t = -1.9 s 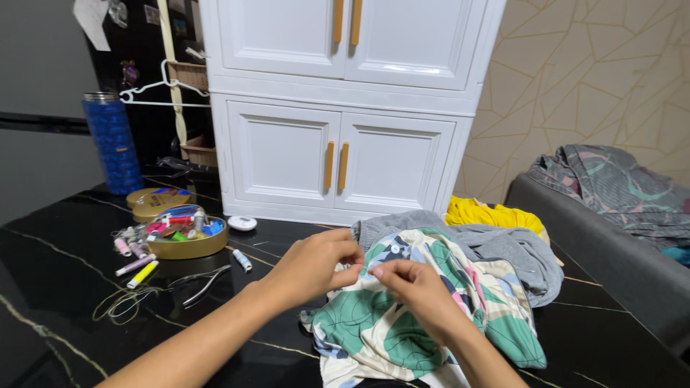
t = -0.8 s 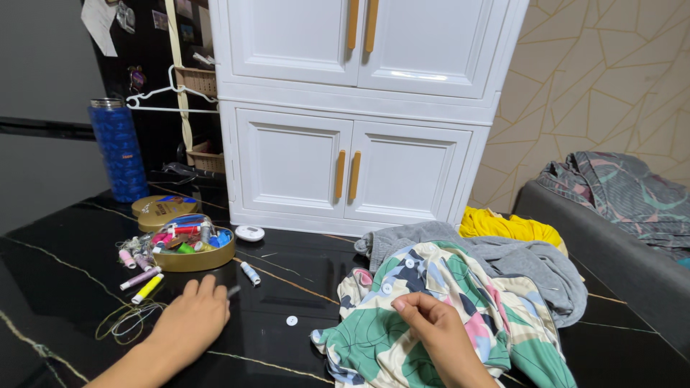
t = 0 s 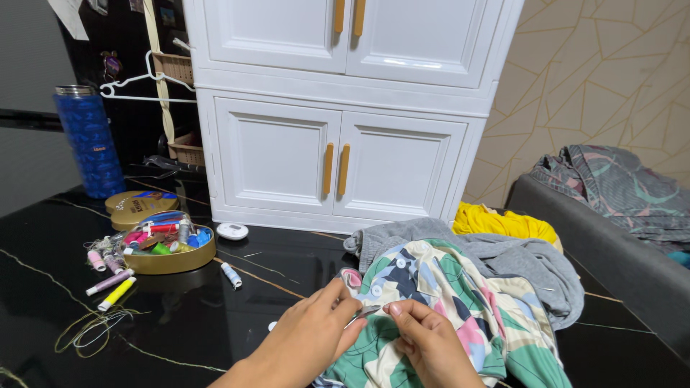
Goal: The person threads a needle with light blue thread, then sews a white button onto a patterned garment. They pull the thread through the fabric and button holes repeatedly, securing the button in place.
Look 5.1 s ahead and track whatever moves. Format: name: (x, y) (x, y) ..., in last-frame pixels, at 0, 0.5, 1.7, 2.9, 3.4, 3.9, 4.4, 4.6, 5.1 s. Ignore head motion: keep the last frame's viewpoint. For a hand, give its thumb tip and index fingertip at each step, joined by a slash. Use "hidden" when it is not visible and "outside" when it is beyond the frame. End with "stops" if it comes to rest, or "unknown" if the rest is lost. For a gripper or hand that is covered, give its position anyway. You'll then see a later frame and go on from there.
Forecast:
needle with light blue thread: (385, 307) (383, 309) (379, 310) (379, 311) (379, 311) (377, 311) (376, 312) (374, 313) (371, 318)
left hand: (364, 329)/(357, 313) (366, 325)/(361, 313) (361, 322)/(350, 324) (366, 325)/(352, 326) (365, 327)/(351, 325) (364, 326)/(349, 327) (364, 327)/(351, 326) (364, 327)/(350, 327) (356, 328)/(344, 324)
right hand: (397, 310)/(386, 314) (394, 310)/(383, 315) (390, 313)/(380, 313) (386, 314)/(381, 316) (386, 313)/(380, 314) (385, 316)/(381, 316) (384, 318)/(382, 318) (382, 318)/(380, 320) (379, 324)/(376, 323)

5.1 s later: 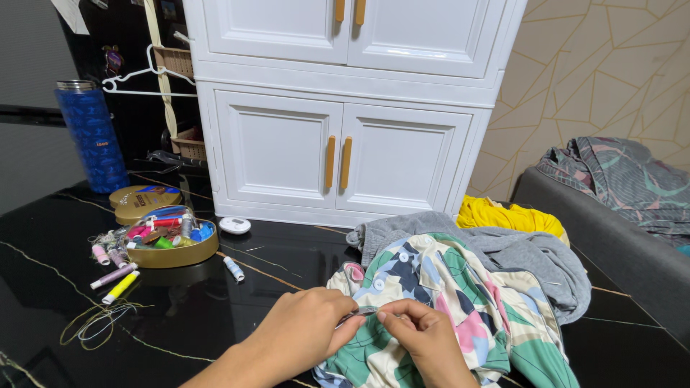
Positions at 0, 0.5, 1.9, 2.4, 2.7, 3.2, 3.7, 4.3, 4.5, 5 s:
metal nippers: (353, 315) (351, 316) (338, 319) (347, 322) (347, 322) (269, 280) (191, 312) (178, 318) (174, 319) (163, 324)
needle with light blue thread: (375, 313) (374, 314) (373, 315) (374, 314) (373, 314) (383, 304) (406, 279) (400, 139) (356, 105) (240, 58)
left hand: (360, 322)/(348, 318) (360, 324)/(347, 321) (349, 324)/(337, 318) (358, 327)/(346, 323) (361, 326)/(349, 322) (271, 290)/(262, 289) (209, 323)/(203, 303) (391, 144)/(393, 140) (351, 119)/(356, 123) (234, 61)/(252, 75)
right hand: (383, 318)/(380, 318) (381, 321)/(376, 320) (381, 321)/(378, 320) (382, 321)/(378, 319) (381, 322)/(376, 320) (391, 310)/(387, 310) (414, 283)/(402, 284) (511, 266)/(496, 263) (553, 307)/(539, 305) (451, 297)/(443, 283)

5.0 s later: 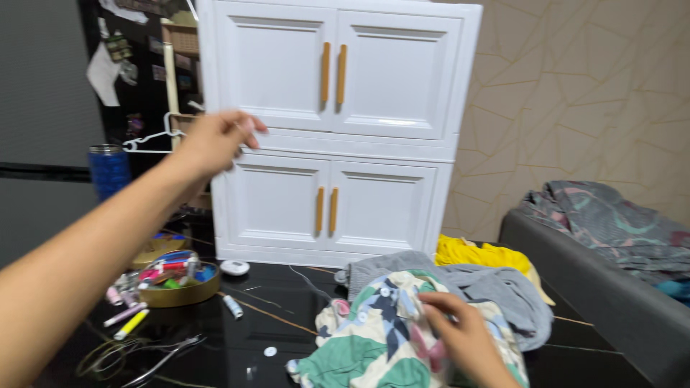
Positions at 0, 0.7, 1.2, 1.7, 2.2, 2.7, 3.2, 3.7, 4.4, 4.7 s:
green and cream patterned garment: (401, 334) (407, 314) (385, 296) (407, 331) (414, 317) stops
small white button: (270, 351) (279, 343) hidden hidden hidden (363, 308) (367, 317) stops
needle with light blue thread: (257, 129) (277, 348) (272, 342) (348, 274) (359, 309) (366, 303) (366, 307) stops
left hand: (253, 132)/(265, 140) (278, 337)/(274, 328) (275, 340)/(264, 336) (343, 276)/(343, 279) (359, 312)/(364, 317) (361, 310)/(366, 313) (364, 316)/(365, 318) (361, 317)/(355, 316) stops
right hand: (425, 313)/(419, 302) (361, 325)/(365, 326) (370, 245)/(368, 244) (369, 311)/(378, 327) (375, 332)/(366, 337) (376, 336)/(371, 337) (377, 318)/(373, 326) (373, 323)/(366, 321) stops

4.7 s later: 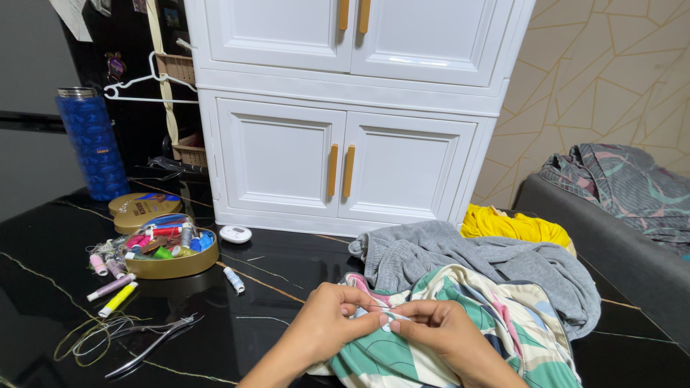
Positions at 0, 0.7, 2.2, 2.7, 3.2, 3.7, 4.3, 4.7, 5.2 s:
small white button: (388, 324) (385, 323) (394, 317) hidden hidden hidden (407, 302) stops
needle with light blue thread: (385, 309) (381, 309) (390, 311) hidden hidden hidden (388, 308) (346, 273) (398, 339)
left hand: (381, 321)/(373, 317) (375, 321)/(370, 316) (384, 331)/(381, 314) (389, 340)/(385, 322) (389, 338)/(386, 325) (386, 332)/(385, 315) (390, 316)/(379, 317) (343, 280)/(338, 280) (398, 347)/(390, 341)
right hand: (395, 327)/(387, 323) (395, 324)/(394, 327) (400, 319)/(399, 317) (399, 318)/(399, 316) (401, 318)/(400, 314) (402, 318)/(401, 316) (416, 306)/(414, 301) stops

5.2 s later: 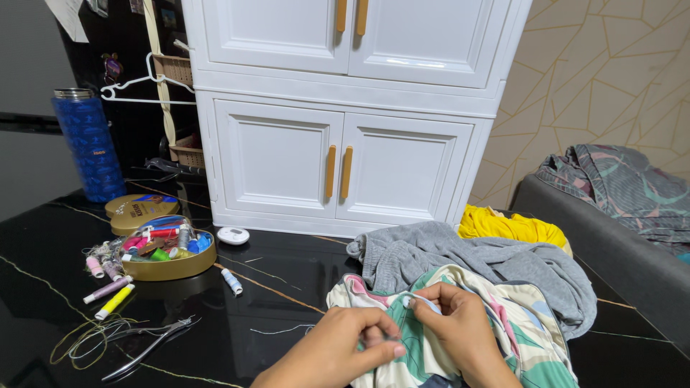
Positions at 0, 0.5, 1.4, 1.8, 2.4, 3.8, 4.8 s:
small white button: (406, 303) (404, 305) (385, 328) (382, 331) (388, 329) (387, 323) (392, 318)
needle with light blue thread: (397, 339) (405, 324) (379, 311) (379, 311) (199, 260) (274, 248) (317, 250)
left hand: (396, 347)/(388, 341) (402, 339)/(397, 343) (372, 307)/(377, 318) (372, 308)/(377, 314) (181, 245)/(184, 241) (274, 241)/(281, 251) (315, 257)/(316, 248)
right hand: (416, 306)/(415, 302) (412, 307)/(410, 303) (390, 332)/(386, 322) (388, 339)/(382, 330) (392, 333)/(390, 326) (394, 326)/(391, 321) (399, 321)/(398, 318)

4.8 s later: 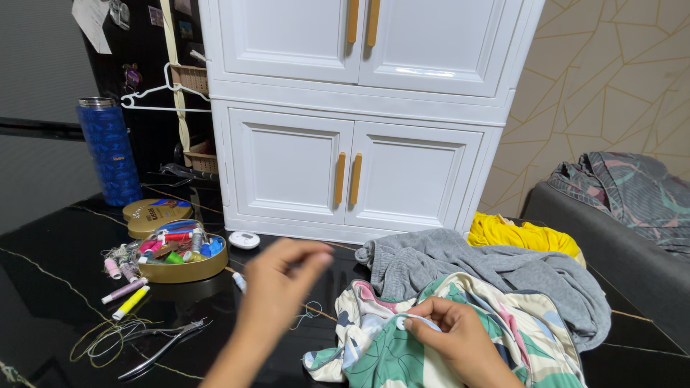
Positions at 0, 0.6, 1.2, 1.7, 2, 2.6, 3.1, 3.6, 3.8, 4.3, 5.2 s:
small white button: (401, 322) (405, 319) (402, 322) (402, 322) (402, 319) hidden hidden (391, 334) (388, 342) (389, 347) (391, 340)
needle with light blue thread: (329, 253) (377, 319) (386, 327) (396, 322) (398, 322) (404, 323) (405, 328) (386, 317) (391, 319) (320, 264) (369, 313)
left hand: (327, 260)/(327, 251) (375, 323)/(372, 318) (382, 342)/(378, 337) (388, 349)/(383, 341) (391, 348)/(387, 338) (401, 346)/(393, 333) (407, 361)/(394, 335) (377, 308)/(376, 314) (385, 316)/(391, 323) (327, 276)/(330, 273) (358, 311)/(363, 315)
right hand: (409, 326)/(407, 323) (413, 320)/(410, 322) (411, 325)/(410, 323) (413, 326)/(411, 321) (413, 325)/(413, 320) (417, 321)/(417, 315) (419, 319)/(419, 311) (404, 339)/(401, 331) (399, 345)/(397, 338) (399, 351)/(399, 346) (403, 346)/(401, 337)

